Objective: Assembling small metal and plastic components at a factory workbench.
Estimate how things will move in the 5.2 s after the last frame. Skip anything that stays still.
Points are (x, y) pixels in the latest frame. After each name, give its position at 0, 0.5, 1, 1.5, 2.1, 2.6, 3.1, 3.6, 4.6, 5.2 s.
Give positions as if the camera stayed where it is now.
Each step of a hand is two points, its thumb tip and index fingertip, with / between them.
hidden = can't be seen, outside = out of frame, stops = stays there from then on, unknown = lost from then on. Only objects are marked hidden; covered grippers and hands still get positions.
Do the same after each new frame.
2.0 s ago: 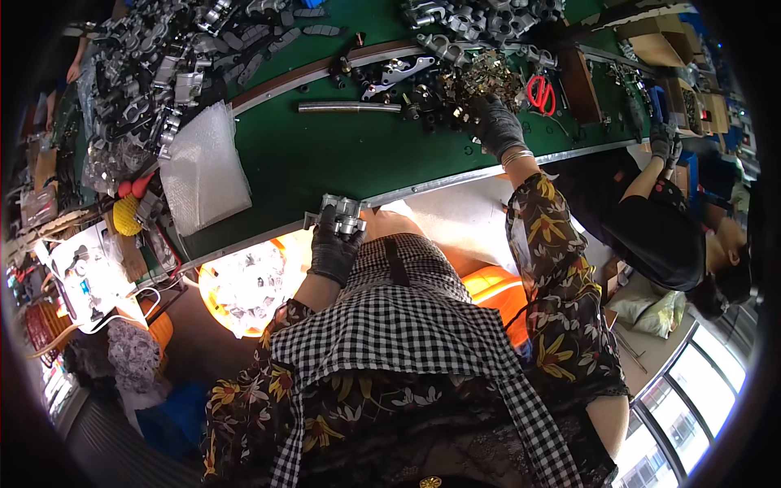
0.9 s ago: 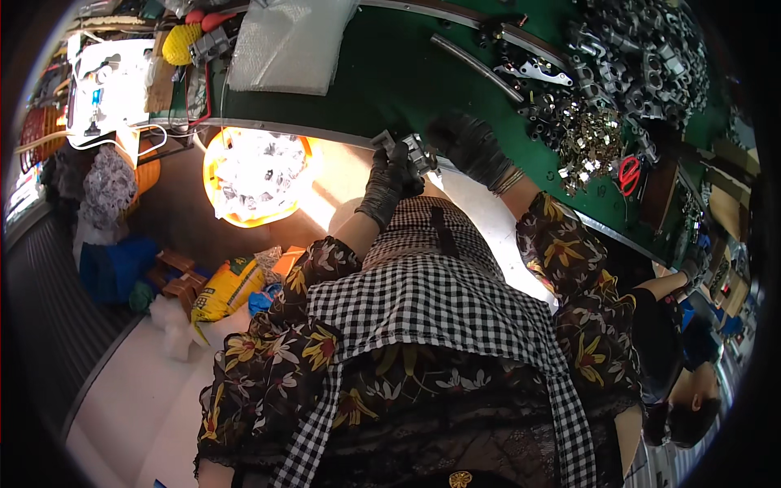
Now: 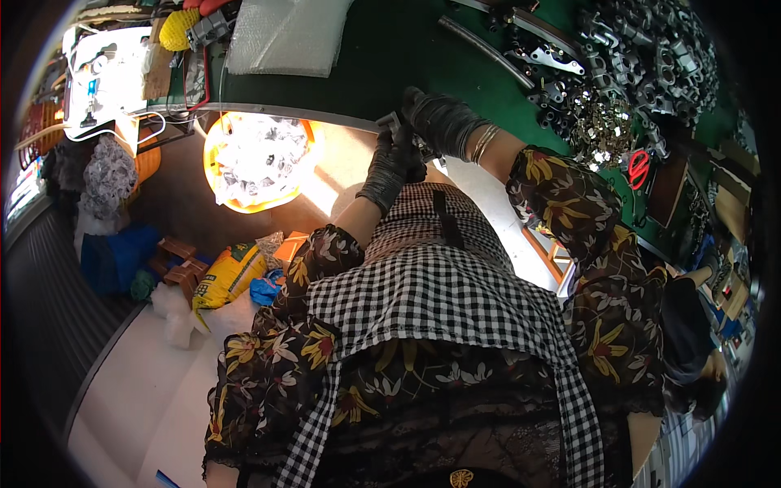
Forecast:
silver metal caliper casting: (410, 138) (412, 138) (412, 137) (416, 139) (424, 141) (425, 143) (427, 144) (423, 146) (499, 28) outside
steel rod: (487, 51) (487, 51) (487, 51) (472, 39) (490, 25) (506, 112) (473, 120) (507, 130) (554, 146) (562, 145)
left hand: (408, 121)/(405, 131) (409, 120)/(408, 133) (406, 118)/(408, 133) (420, 144)/(408, 133) (414, 120)/(425, 137) (409, 122)/(424, 134) (416, 121)/(427, 132) (412, 123)/(425, 128) outside/(515, 28) outside
right hand: (416, 121)/(414, 106) (418, 127)/(418, 114) (413, 125)/(413, 113) (470, 58)/(480, 46) (486, 48)/(496, 22) (509, 96)/(470, 104) (514, 70)/(481, 96) (484, 116)/(466, 148) (547, 124)/(536, 131) (548, 124)/(532, 136)

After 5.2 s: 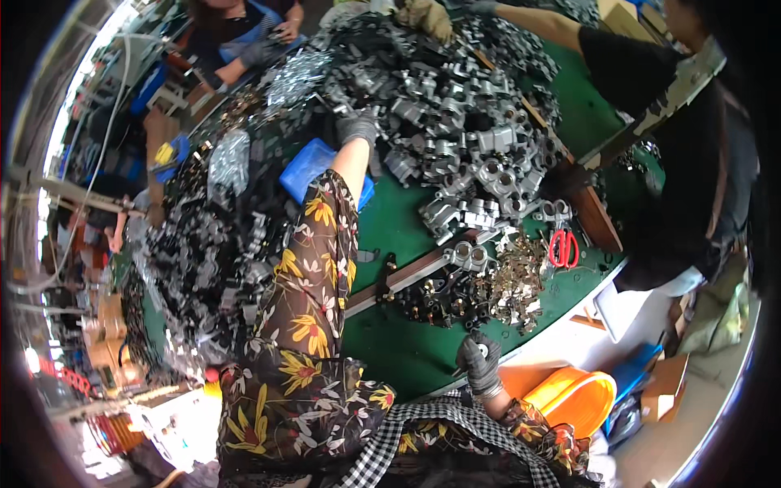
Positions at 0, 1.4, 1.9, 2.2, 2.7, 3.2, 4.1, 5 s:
steel rod: (481, 350) hidden (541, 318) (538, 328) (531, 349) (532, 365) (554, 324) (533, 326)
silver metal caliper casting: hidden (405, 372) (413, 355) stops
left hand: (362, 107)/(367, 114) (403, 370)/(397, 370) (424, 353)/(405, 343) (420, 350)/(403, 340) (485, 314)/(480, 303) (496, 312)/(496, 301) (504, 324)/(518, 309) (513, 323)/(516, 318)
right hand: (466, 341)/(464, 355) (499, 281)/(504, 263) (529, 261)/(533, 256) (512, 271)/(518, 265) (508, 300)/(509, 300) (520, 316)/(521, 321) (533, 324)/(539, 322) (515, 325)/(522, 322)

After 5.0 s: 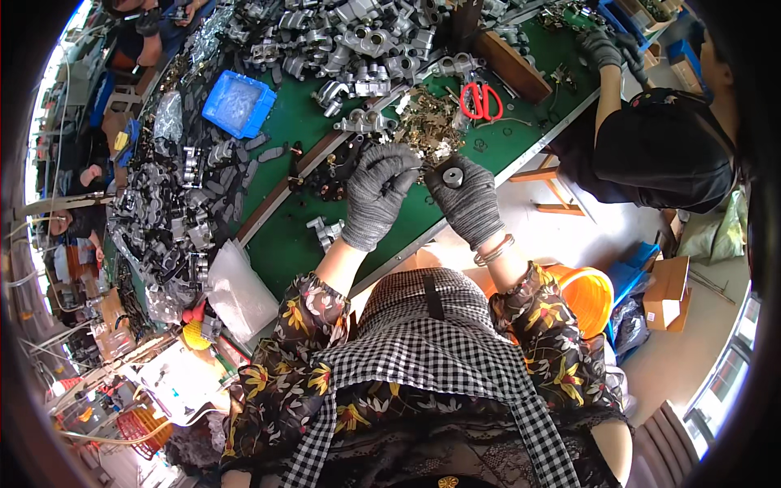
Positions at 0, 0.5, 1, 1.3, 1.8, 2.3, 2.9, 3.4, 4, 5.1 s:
steel rod: (453, 178) (483, 244) (473, 239) (451, 214) (445, 203) (412, 244) (409, 266) (402, 256) (404, 255) (355, 259)
silver metal caliper casting: (326, 233) (326, 233) (326, 233) (326, 233) (326, 233) (326, 233) (326, 233) (326, 233) (326, 233) (345, 287)
small brass spring clip: hidden hidden hidden (416, 142) (434, 155) (363, 202) (349, 232) (382, 270) hidden (365, 282)
left hand: (414, 171)/(413, 162) (435, 133)/(437, 117) (407, 118)/(407, 120) (408, 139)/(408, 137) (416, 144)/(408, 128) (357, 218)/(353, 210) (351, 244)/(345, 235) (395, 276)/(393, 267) (380, 262)/(390, 262) (353, 274)/(352, 276)
right hand: (427, 179)/(438, 176) (463, 187)/(466, 193) (453, 174)/(454, 176) (426, 143)/(431, 143) (431, 136)/(432, 138) (371, 197)/(376, 192) (362, 235)/(364, 228) (391, 265)/(380, 259) (393, 269)/(384, 256) (352, 280)/(350, 271)

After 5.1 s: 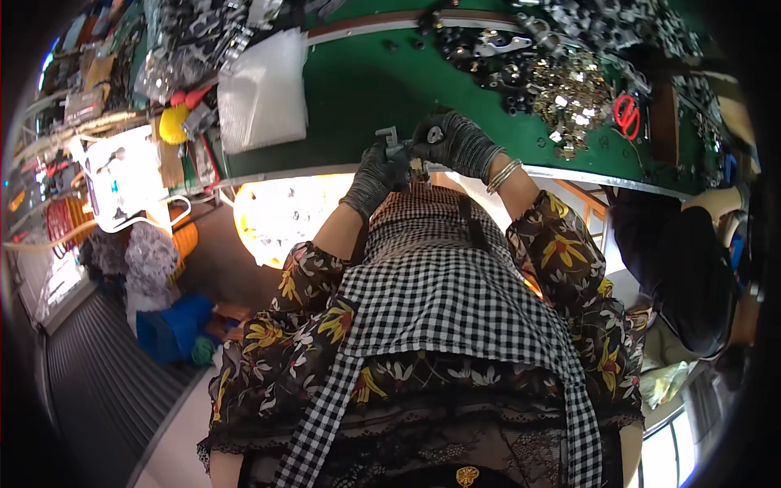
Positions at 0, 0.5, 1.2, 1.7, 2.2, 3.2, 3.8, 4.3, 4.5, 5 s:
steel rod: (434, 135) (408, 150) (450, 149) (479, 148) (478, 140) (480, 143) (480, 145) (438, 125) (425, 140) (435, 129)
silver metal caliper casting: (400, 155) (385, 171) (383, 172) (380, 171) (383, 170) (384, 170) (385, 169) (400, 169) stops
left hand: (405, 148)/(397, 149) (388, 159)/(393, 164) (376, 152)/(384, 165) (372, 157)/(383, 160) (370, 167)/(384, 167) (403, 189)/(387, 170) (372, 166)/(384, 166) (414, 182)/(399, 169) (406, 172)/(397, 167) (395, 161)/(403, 171)
right hand: (416, 153)/(416, 143) (395, 164)/(397, 152) (392, 165)/(390, 157) (395, 160)/(392, 150) (399, 163)/(390, 150) (406, 159)/(392, 151) (393, 153)/(384, 142) (400, 105)/(403, 126) (383, 134)/(391, 146) (410, 128)/(406, 138)

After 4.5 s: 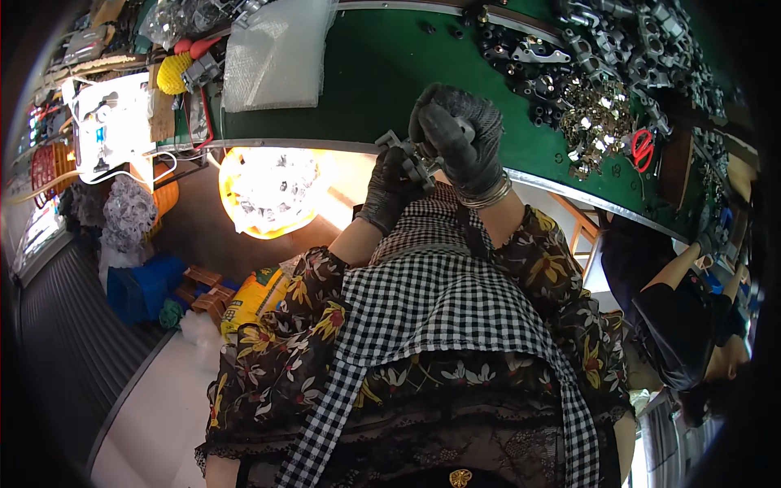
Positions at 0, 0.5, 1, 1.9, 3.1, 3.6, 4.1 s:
steel rod: (461, 134) (476, 126) hidden hidden hidden (509, 157) hidden
silver metal caliper casting: (410, 160) (416, 158) (410, 153) (514, 53) hidden hidden hidden
silver metal caliper casting: hidden hidden hidden hidden hidden (562, 2) outside
left hand: (418, 160)/(408, 153) (409, 147)/(414, 158) (395, 144)/(407, 143) (489, 16)/(499, 28) outside (560, 30)/(567, 5) outside
right hand: (420, 119)/(421, 133) (453, 119)/(442, 128) (473, 119)/(463, 130) (510, 143)/(510, 138) (510, 124)/(509, 122) (497, 138)/(503, 141) (518, 116)/(514, 128)

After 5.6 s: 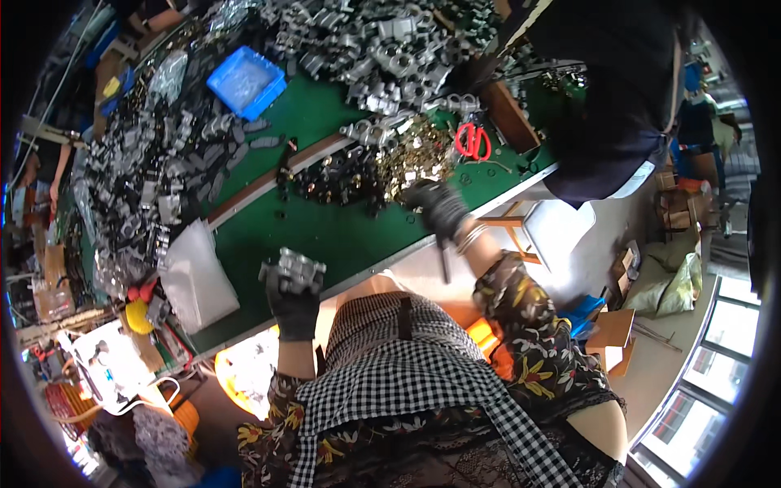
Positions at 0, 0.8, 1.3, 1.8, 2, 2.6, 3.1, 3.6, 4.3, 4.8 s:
steel rod: (442, 253) hidden hidden hidden hidden (461, 109) hidden hidden hidden hidden
silver metal caliper casting: (298, 271) (304, 280) (301, 281) (300, 281) (300, 281) (299, 277) (319, 299) (321, 299) (318, 289) (318, 302)
red-handled scissors: (472, 140) (469, 143) (493, 126) outside outside (442, 19) (442, 19) (442, 19) hidden hidden
left hand: (270, 268)/(284, 258) (285, 274)/(301, 262) (288, 269)/(292, 285) (288, 269)/(293, 283) (287, 270)/(294, 282) (283, 270)/(299, 271) (300, 292)/(311, 286) (306, 291)/(315, 286) (296, 292)/(309, 291) (297, 299)/(308, 299)
right hand: (415, 209)/(404, 200) (470, 161)/(469, 149) (510, 137)/(508, 134) outside (443, 1)/outside (430, 25)/(437, 31) (380, 201)/(384, 181) (386, 208)/(383, 192) (438, 189)/(444, 178) (440, 202)/(450, 196)

